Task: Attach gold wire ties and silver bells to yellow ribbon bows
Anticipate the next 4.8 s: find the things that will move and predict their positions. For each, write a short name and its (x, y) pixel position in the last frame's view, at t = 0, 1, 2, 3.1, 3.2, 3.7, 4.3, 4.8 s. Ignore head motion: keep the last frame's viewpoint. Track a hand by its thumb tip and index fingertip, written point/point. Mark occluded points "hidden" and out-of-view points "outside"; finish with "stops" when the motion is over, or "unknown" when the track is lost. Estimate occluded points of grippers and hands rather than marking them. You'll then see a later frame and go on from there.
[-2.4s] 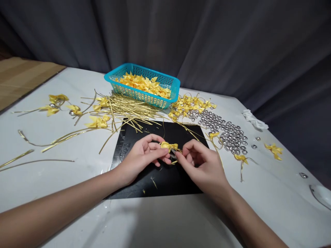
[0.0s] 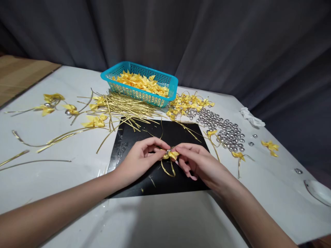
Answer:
yellow ribbon bow with gold wire tie and silver bell: (171, 155) (173, 160) (179, 162) (181, 172) (176, 167) (173, 180) (169, 169) (167, 166)
pink thread snips: (173, 155) (173, 155) (173, 155) (173, 155) (173, 155) (173, 155) (183, 150) (192, 159)
left hand: (169, 151)/(170, 150) (175, 163)/(175, 158) (177, 162)/(177, 150) (184, 175)/(177, 161) (183, 174)/(177, 161) (178, 172)/(181, 171) (177, 178)/(181, 154) (176, 170)/(179, 148)
right hand: (173, 145)/(171, 155) (183, 141)/(181, 146) (191, 144)/(194, 155) (178, 142)/(176, 146) (177, 142)/(175, 145) (182, 136)/(182, 141) (188, 149)/(190, 155) (190, 156)/(199, 172)

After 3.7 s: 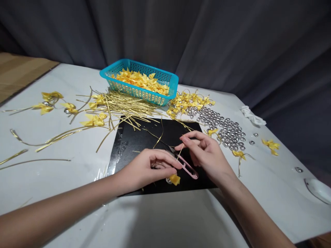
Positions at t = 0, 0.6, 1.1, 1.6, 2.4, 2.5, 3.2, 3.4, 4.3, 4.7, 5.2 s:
yellow ribbon bow with gold wire tie and silver bell: (174, 179) (169, 168) (168, 165) (167, 168) (168, 170) (168, 170) (167, 168) (166, 162) (174, 151) (172, 157) (168, 159)
pink thread snips: (185, 165) (183, 149) (193, 158) (183, 163) (178, 165) (178, 165) (190, 158) (189, 157) hidden hidden hidden
left hand: (179, 171)/(182, 170) (178, 177)/(181, 152) (176, 169)/(179, 147) (176, 174)/(181, 151) (176, 177)/(183, 154) (176, 177)/(183, 154) (176, 175)/(178, 145) (176, 170)/(174, 143) (171, 150)/(170, 152) stops
right hand: (183, 134)/(183, 140) (188, 148)/(190, 154) (190, 155)/(200, 171) (179, 163)/(193, 180) (175, 166)/(186, 181) (174, 166)/(187, 180) (184, 162)/(197, 167) (182, 158)/(186, 158) (177, 149)/(180, 154) (175, 153)/(171, 151) (168, 164)/(166, 154)

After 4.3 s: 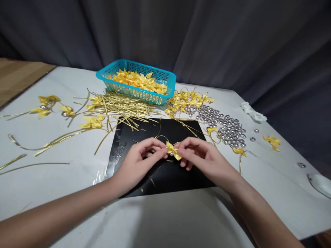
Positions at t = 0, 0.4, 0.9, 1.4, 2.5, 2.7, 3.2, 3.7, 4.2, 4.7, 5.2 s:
yellow ribbon bow with gold wire tie and silver bell: (172, 151) (170, 158) (166, 159) (177, 145) (169, 151) (170, 152) (171, 155) (169, 151) stops
left hand: (169, 150)/(168, 152) (169, 148)/(166, 151) (168, 148)/(167, 151) (170, 156)/(170, 161) (168, 149)/(165, 152) (168, 148)/(166, 152) (173, 154)/(170, 151) (169, 152)/(168, 152) stops
right hand: (174, 149)/(178, 153) (173, 153)/(169, 151) (166, 164)/(164, 154) (175, 146)/(179, 145) (168, 156)/(167, 151) (173, 147)/(173, 150) (172, 148)/(172, 150) (170, 151)/(172, 155) (168, 152)/(170, 158) (168, 155)/(172, 160) (174, 153)/(173, 153)

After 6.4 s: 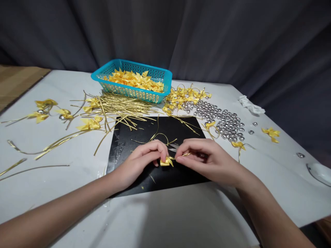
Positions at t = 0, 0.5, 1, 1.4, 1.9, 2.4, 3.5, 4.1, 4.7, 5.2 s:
yellow ribbon bow with gold wire tie and silver bell: (167, 161) (166, 148) (166, 148) (165, 148) (165, 149) (164, 151) (166, 153) (166, 155) (167, 155) (165, 149)
left hand: (165, 151)/(164, 162) (168, 150)/(165, 150) (168, 150)/(164, 149) (168, 149)/(164, 148) (168, 149)/(164, 149) (167, 150)/(166, 149) (168, 155)/(167, 153) (169, 156)/(166, 153) (164, 155)/(163, 156) (166, 147)/(159, 149)
right hand: (176, 156)/(178, 162) (170, 160)/(164, 159) (169, 150)/(169, 154) (168, 151)/(170, 154) (174, 148)/(175, 152) (169, 151)/(170, 142) (177, 153)/(170, 150) (176, 154)/(169, 152) (180, 154)/(173, 148) (174, 158)/(173, 154)

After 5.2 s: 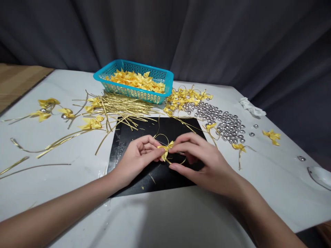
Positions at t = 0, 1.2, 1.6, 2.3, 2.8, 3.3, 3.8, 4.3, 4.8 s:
yellow ribbon bow with gold wire tie and silver bell: (166, 150) (173, 168) (170, 162) (171, 165) (172, 166) (171, 170) (169, 162) (179, 178) hidden
left hand: (167, 148)/(160, 150) (173, 162)/(176, 164) (172, 155)/(169, 160) (174, 160)/(169, 163) (173, 162)/(169, 165) (174, 165)/(169, 167) (169, 157)/(168, 159) (168, 177)/(168, 171) (195, 75)/(188, 82)
right hand: (175, 160)/(173, 155) (182, 148)/(175, 147) (179, 150)/(172, 138) (179, 150)/(174, 147) (182, 153)/(174, 151) (180, 155)/(173, 153) (181, 148)/(179, 145) (202, 152)/(194, 146) (171, 158)/(164, 158)

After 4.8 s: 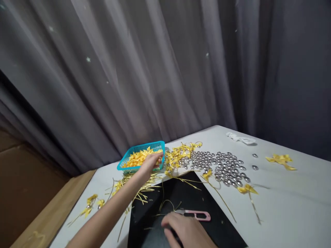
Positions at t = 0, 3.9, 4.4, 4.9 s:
right hand: (168, 227)/(163, 228) (129, 159)/(130, 156) (139, 154)/(141, 152) (138, 150)/(140, 149)

